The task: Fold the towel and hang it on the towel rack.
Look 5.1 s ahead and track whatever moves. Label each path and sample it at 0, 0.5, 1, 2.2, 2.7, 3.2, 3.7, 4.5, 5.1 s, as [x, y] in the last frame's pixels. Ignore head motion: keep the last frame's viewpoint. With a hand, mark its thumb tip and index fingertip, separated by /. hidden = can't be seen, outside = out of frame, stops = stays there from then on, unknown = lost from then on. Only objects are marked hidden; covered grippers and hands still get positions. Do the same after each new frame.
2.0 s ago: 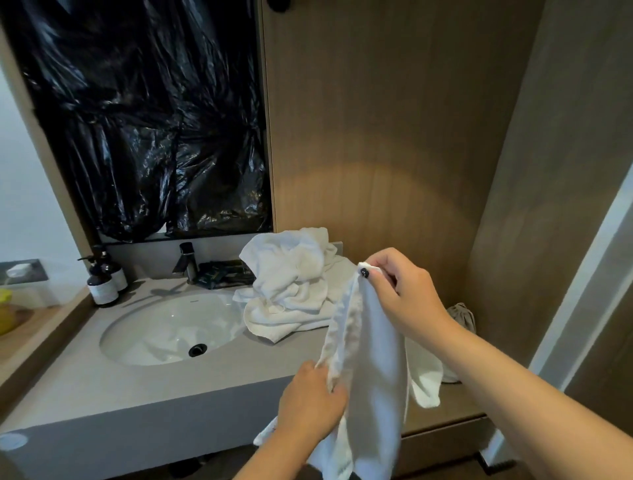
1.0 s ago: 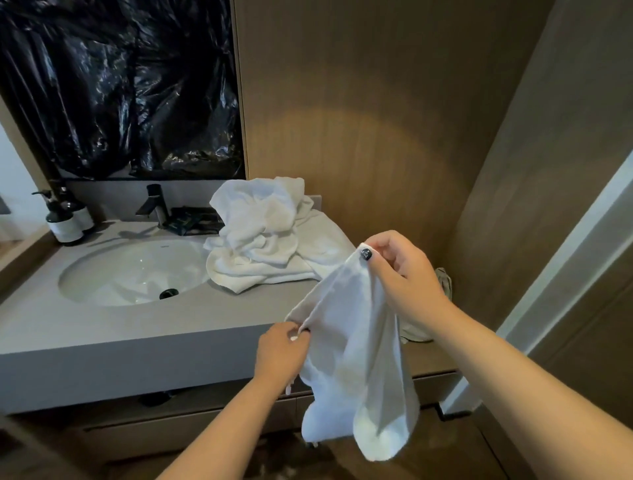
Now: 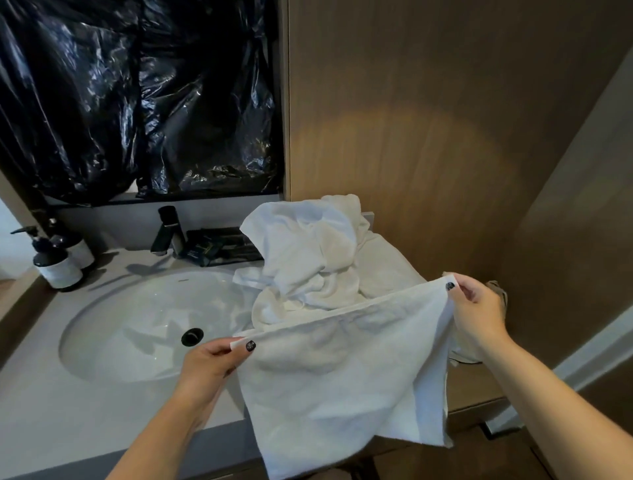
white hand towel: [346, 374] [296, 362] [316, 307] [334, 293] [328, 302] [327, 307] [325, 306] [322, 309] [319, 304]
left hand: [249, 348]/[251, 344] [221, 287]/[209, 288] [226, 228]/[225, 222] [311, 252]/[299, 237] [327, 303]/[299, 281] [328, 358]/[318, 328] [305, 417]/[293, 372] [353, 385]/[349, 342] [396, 379]/[394, 350]
right hand: [450, 283]/[438, 274] [417, 283]/[409, 274] [410, 221]/[415, 210] [359, 246]/[374, 226] [338, 316]/[338, 283] [340, 364]/[330, 335] [321, 414]/[312, 369] [440, 386]/[444, 378] [421, 372]/[418, 376]

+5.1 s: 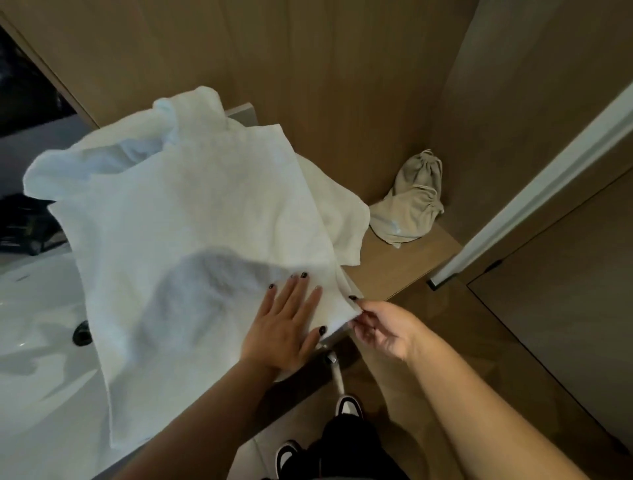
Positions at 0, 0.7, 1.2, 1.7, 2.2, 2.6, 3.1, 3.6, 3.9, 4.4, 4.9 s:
white hand towel: [203, 267] [209, 268] [208, 275] [216, 275] [219, 274] [225, 301] [190, 332] [167, 313] [191, 336] [237, 388] [221, 368]
left hand: [321, 324]/[316, 286] [320, 326]/[316, 286] [321, 326]/[314, 283] [264, 389]/[259, 328] [157, 433]/[160, 393] [137, 452]/[141, 421] [56, 459]/[57, 444] outside outside [78, 460]/[88, 467] [79, 385]/[84, 408]
right hand: [349, 305]/[346, 310] [362, 309]/[365, 313] [351, 321]/[355, 310] [365, 319]/[358, 325] [352, 327]/[356, 328] [377, 344]/[363, 338] [346, 377]/[341, 355] [381, 207]/[372, 215] [376, 246]/[369, 260] [361, 321]/[370, 339] [302, 267]/[317, 282]

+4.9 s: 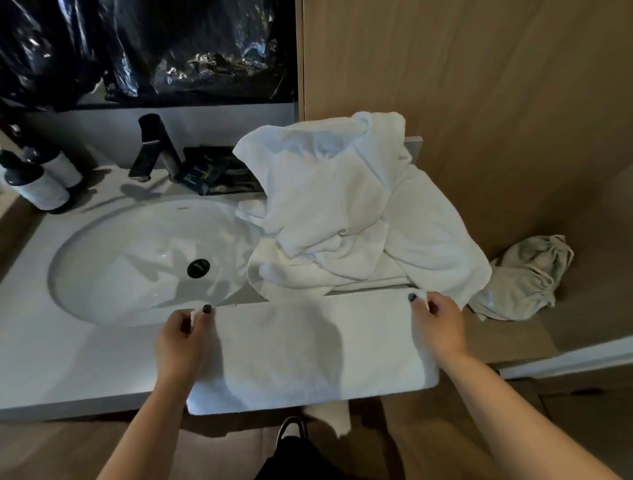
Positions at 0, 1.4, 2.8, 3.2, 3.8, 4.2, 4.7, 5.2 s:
white hand towel: [312, 351] [416, 420] [289, 340] [284, 343] [289, 350] [291, 353] [277, 358] [240, 384]
left hand: [204, 307]/[200, 327] [263, 370]/[258, 394] [191, 303]/[194, 290] [256, 342]/[259, 312] [201, 356]/[194, 322] [188, 420]/[176, 416] [220, 392]/[225, 385] [160, 427]/[149, 426]
right hand: [414, 297]/[426, 318] [553, 339]/[545, 360] [389, 271]/[392, 276] [292, 350]/[284, 319] [369, 334]/[385, 296] [308, 418]/[299, 411] [260, 391]/[261, 382] [309, 405]/[321, 396]

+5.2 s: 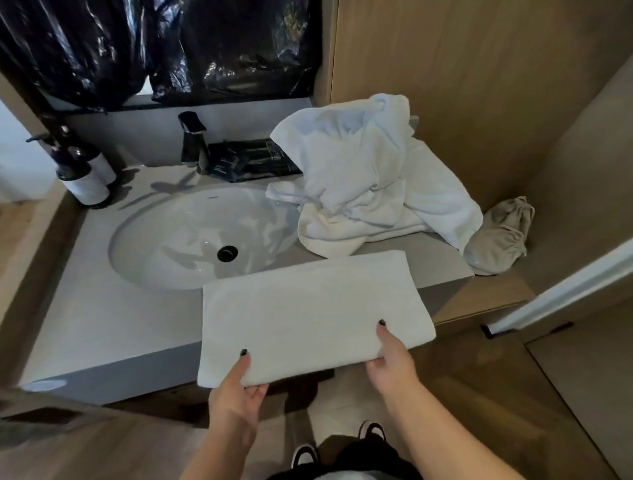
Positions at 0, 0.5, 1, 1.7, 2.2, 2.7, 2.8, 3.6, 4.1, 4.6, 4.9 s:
white hand towel: [312, 317] [316, 320] [316, 321] [326, 288] [321, 281] [317, 280] [322, 281] [338, 281] [336, 282] stops
left hand: [254, 356]/[245, 356] [213, 339]/[207, 339] [201, 357]/[222, 337] [226, 309]/[227, 312] [218, 290]/[225, 299] [210, 278]/[218, 293] [217, 276]/[223, 292] [243, 298]/[239, 301] [312, 280]/[303, 254] [310, 281]/[284, 258] [308, 288]/[279, 256]
right hand: [369, 326]/[373, 323] [419, 328]/[431, 310] [433, 352]/[407, 322] [422, 300]/[422, 289] [416, 274]/[417, 277] [410, 267]/[409, 268] [412, 265]/[412, 269] [418, 252]/[421, 250] [388, 267]/[379, 230] [368, 272]/[367, 246] [378, 267]/[387, 241]

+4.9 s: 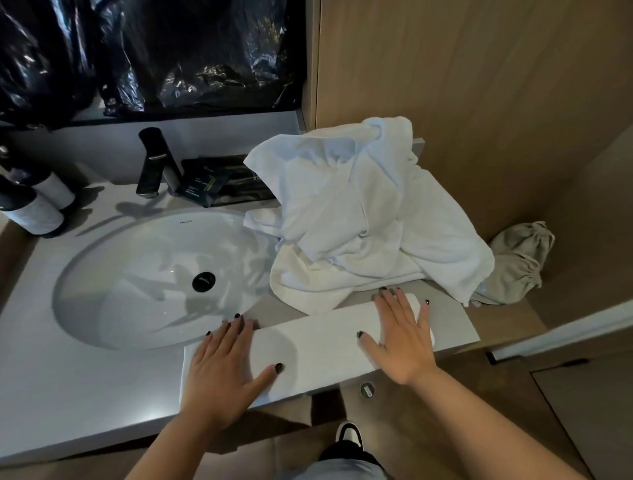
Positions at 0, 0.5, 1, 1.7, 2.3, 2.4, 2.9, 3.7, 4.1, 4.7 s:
white hand towel: [309, 352] [313, 350] [314, 351] [319, 398] [481, 419] [564, 431] hidden hidden hidden hidden
left hand: [274, 362]/[247, 312] [254, 362]/[240, 317] [307, 341]/[301, 304] [287, 389]/[296, 381] [490, 421]/[480, 408] [611, 445]/[587, 427] unknown
right hand: [363, 330]/[378, 291] [371, 319]/[391, 280] [393, 355]/[432, 343] [332, 379]/[339, 363] [562, 434]/[573, 376] outside unknown

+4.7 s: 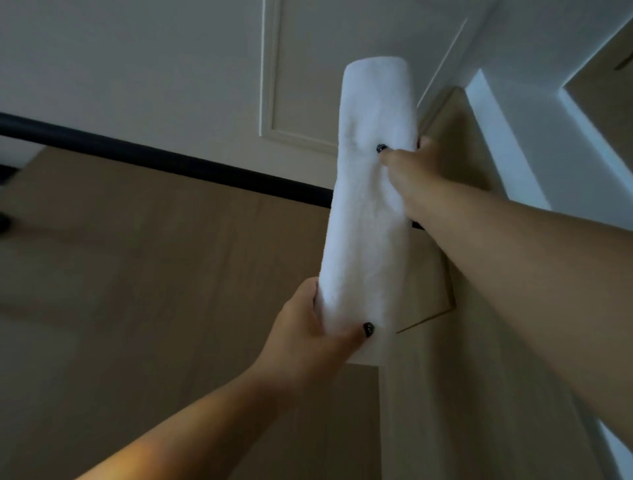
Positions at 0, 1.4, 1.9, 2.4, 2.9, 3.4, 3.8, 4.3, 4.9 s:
white hand towel: [368, 213] [404, 264] [409, 260] [420, 267] [440, 264] [466, 268] [360, 219] [360, 219] hidden
left hand: [368, 327]/[347, 289] [417, 249]/[391, 253] [421, 263]/[395, 252] [440, 278]/[403, 254] [420, 267]/[387, 290] [306, 216]/[294, 236] outside/[1, 234] unknown
right hand: [378, 147]/[392, 143] [325, 190]/[353, 202] [336, 173]/[354, 196] [353, 185]/[376, 203] [364, 191]/[373, 197] [366, 166]/[377, 166] [60, 234]/[159, 192] unknown

